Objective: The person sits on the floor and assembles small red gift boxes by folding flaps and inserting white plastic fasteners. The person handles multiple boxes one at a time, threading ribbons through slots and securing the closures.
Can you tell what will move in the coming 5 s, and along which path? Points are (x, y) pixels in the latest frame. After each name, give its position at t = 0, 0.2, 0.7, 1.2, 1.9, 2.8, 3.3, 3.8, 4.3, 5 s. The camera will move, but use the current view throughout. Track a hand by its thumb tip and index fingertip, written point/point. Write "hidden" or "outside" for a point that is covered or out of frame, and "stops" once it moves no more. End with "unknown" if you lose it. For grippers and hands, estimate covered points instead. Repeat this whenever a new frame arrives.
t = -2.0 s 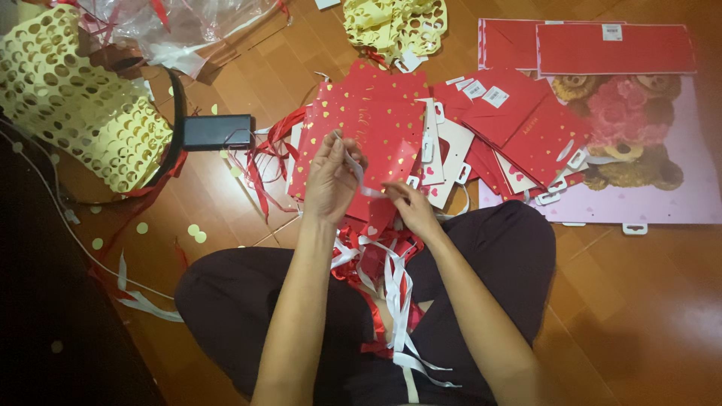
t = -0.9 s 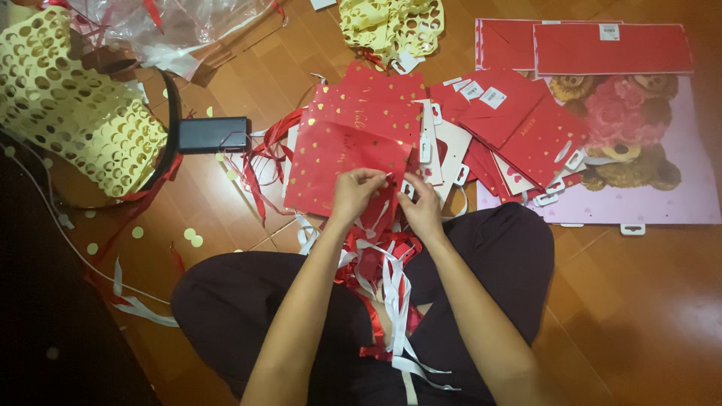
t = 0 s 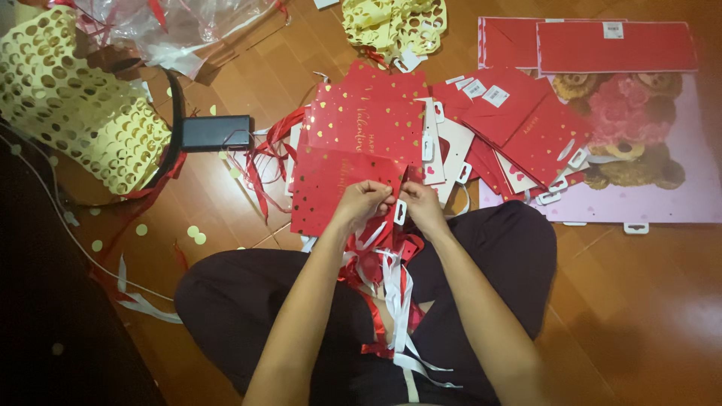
red gift bag with gold hearts: (347, 195) (346, 193) (356, 199) (359, 199) (354, 194) (360, 178) (362, 211) (300, 138) (291, 146) (328, 169)
white ribbon: (370, 235) (371, 201) (379, 192) (460, 173) (431, 189) (401, 198) (383, 188) (355, 175) hidden hidden
left hand: (388, 188)/(389, 190) (368, 168)/(375, 171) (350, 169)/(368, 173) (353, 170)/(366, 173) (401, 206)/(387, 202) (400, 226)/(399, 219) (365, 205)/(361, 202) (347, 186)/(344, 176) (317, 183)/(311, 153) (362, 155)/(361, 148)
right hand: (400, 192)/(395, 193) (400, 191)/(399, 191) (414, 184)/(414, 182) (517, 162)/(508, 159) (469, 159)/(461, 159) (397, 215)/(399, 216) (401, 228)/(394, 213) (389, 246)/(376, 179) (381, 214)/(381, 186) (399, 195)/(401, 188)

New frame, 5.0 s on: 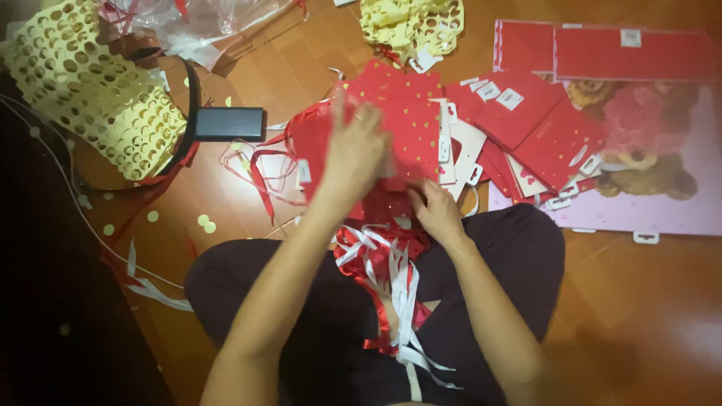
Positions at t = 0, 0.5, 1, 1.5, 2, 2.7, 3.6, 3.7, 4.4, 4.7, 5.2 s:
red gift bag with gold hearts: (342, 164) (341, 171) (340, 176) (339, 175) (346, 176) (350, 176) (349, 186) stops
red ribbon: hidden hidden hidden (370, 235) (391, 205) (413, 194) (397, 208) (397, 208) (395, 205) (394, 207) (397, 219)
left hand: (376, 150)/(376, 143) (396, 200)/(380, 163) (378, 190)/(376, 185) (378, 190)/(378, 188) (386, 192)/(386, 195) (392, 194)/(389, 196) (387, 194)/(393, 201) (386, 195)/(392, 204) (390, 196)/(391, 199) (385, 198)/(389, 196) (390, 200)/(389, 193)
right hand: (410, 193)/(412, 186) (401, 200)/(401, 198) (382, 233)/(386, 229) (364, 234)/(369, 228) (408, 189)/(402, 185) (443, 172)/(438, 182) (414, 195)/(410, 198) (408, 194)/(402, 195) (400, 188)/(397, 185) (399, 197)/(403, 189) (400, 195)/(402, 192)

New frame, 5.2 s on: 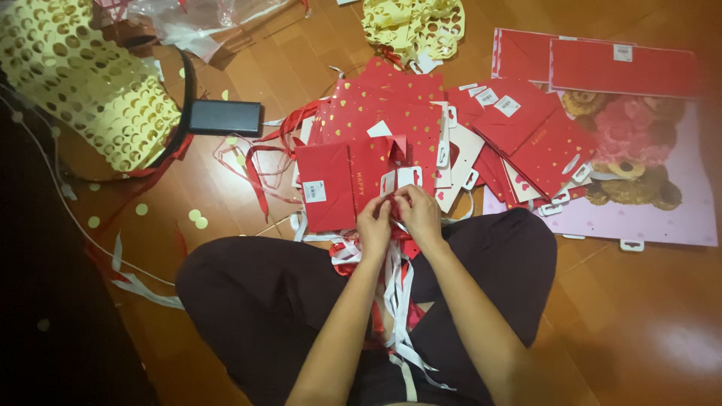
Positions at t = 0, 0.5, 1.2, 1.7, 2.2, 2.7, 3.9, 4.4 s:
red gift bag with gold hearts: (344, 185) (344, 184) (358, 195) (355, 195) (355, 195) (350, 195) (354, 204) (355, 206)
red ribbon: (395, 220) (395, 217) (386, 188) (385, 204) (382, 191) (387, 209) (387, 217) (382, 199)
left hand: (388, 201)/(387, 194) (386, 199)/(384, 190) (349, 162)/(354, 162) (364, 173)/(367, 160) (358, 167)/(362, 162) (386, 185)/(388, 183) (395, 198)/(390, 198) (362, 166)/(381, 177)
right hand: (398, 196)/(401, 193) (398, 197)/(400, 193) (408, 188)/(414, 193) (404, 189)/(409, 196) (394, 196)/(408, 182) (397, 194)/(402, 180) (407, 197)/(407, 198) (426, 190)/(420, 189)

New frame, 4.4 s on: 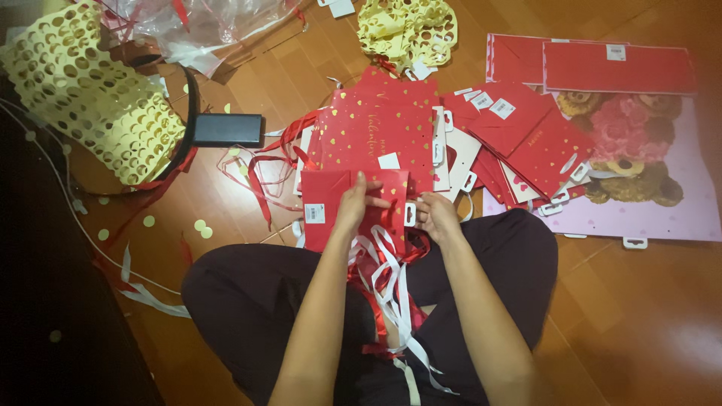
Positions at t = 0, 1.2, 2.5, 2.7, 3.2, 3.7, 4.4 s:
red gift bag with gold hearts: (354, 212) (349, 202) (347, 188) (348, 188) (372, 176) (515, 136) (512, 136)
red gift bag with gold hearts: (377, 140) (377, 140) (377, 140) (377, 140) (377, 140) (377, 149) (363, 156)
red ribbon: (381, 204) (416, 190) (383, 190) hidden hidden hidden hidden
left hand: (360, 172)/(379, 183) (399, 210)/(381, 181) (374, 204)/(365, 171) (375, 206)/(365, 173) (361, 193)/(358, 173) (391, 194)/(400, 164) (365, 191)/(375, 170)
right hand: (424, 194)/(419, 193) (439, 184)/(434, 182) (401, 197)/(398, 183) (405, 198)/(433, 166) (424, 193)/(439, 173) (525, 170)/(575, 153) (421, 216)/(420, 214)

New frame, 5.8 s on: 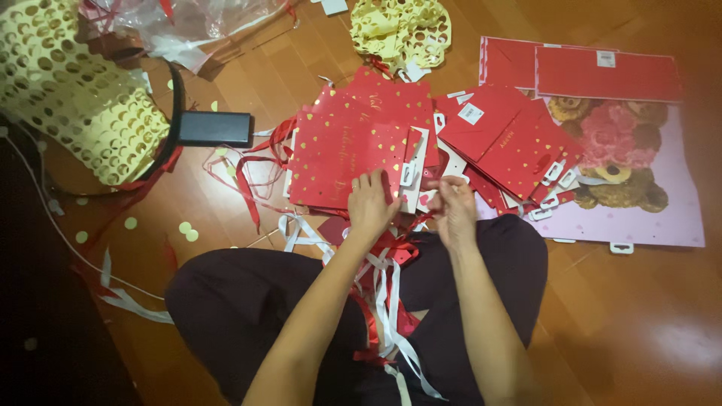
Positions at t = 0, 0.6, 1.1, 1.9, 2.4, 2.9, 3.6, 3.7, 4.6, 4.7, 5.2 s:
red ribbon: (432, 189) (395, 204) (415, 209) (389, 213) (390, 223) (360, 225) (380, 214) (383, 211) (388, 208) stops
left hand: (398, 200)/(380, 171) (385, 201)/(375, 184) (396, 198)/(375, 172) (379, 202)/(378, 191) (393, 206)/(389, 189) (334, 226)/(330, 225) (367, 195)/(370, 190) (374, 197)/(376, 192) (381, 192)/(382, 189) (381, 193)/(383, 190) (385, 197)/(382, 194)
right hand: (446, 182)/(446, 178) (408, 190)/(408, 188) (430, 183)/(424, 182) (395, 196)/(397, 192) (397, 198)/(404, 193) (403, 194)/(406, 188) (403, 197)/(404, 188) (403, 196)/(404, 188) (401, 198)/(400, 192) (401, 198)/(399, 192) (404, 191)/(416, 175)

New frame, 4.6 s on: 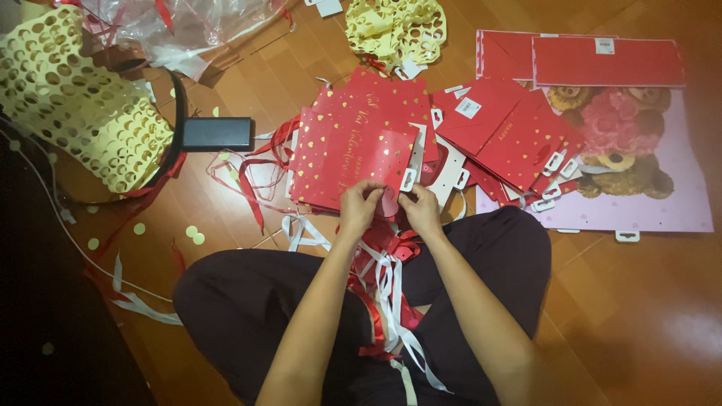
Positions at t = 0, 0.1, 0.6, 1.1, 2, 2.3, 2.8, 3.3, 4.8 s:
red gift bag with gold hearts: (352, 167) (352, 167) (351, 169) (357, 171) (356, 169) (352, 177) (333, 207) (334, 209) (348, 210)
red ribbon: (388, 204) (388, 204) (389, 209) (364, 181) (367, 186) (389, 210) (370, 211) (370, 220) (378, 202)
left hand: (380, 189)/(381, 186) (380, 190)/(382, 187) (384, 194)/(381, 191) (328, 165)/(328, 164) (330, 162)/(339, 151) (385, 186)/(391, 180) (367, 183)/(368, 179) (369, 195)/(365, 195) (352, 178)/(372, 187)
right hand: (400, 194)/(399, 188) (400, 195)/(399, 189) (402, 187)/(413, 171) (392, 198)/(393, 191) (393, 193)/(392, 193) (393, 197)/(392, 195) (383, 207)/(392, 176) (388, 207)/(383, 192) (419, 184)/(417, 183)

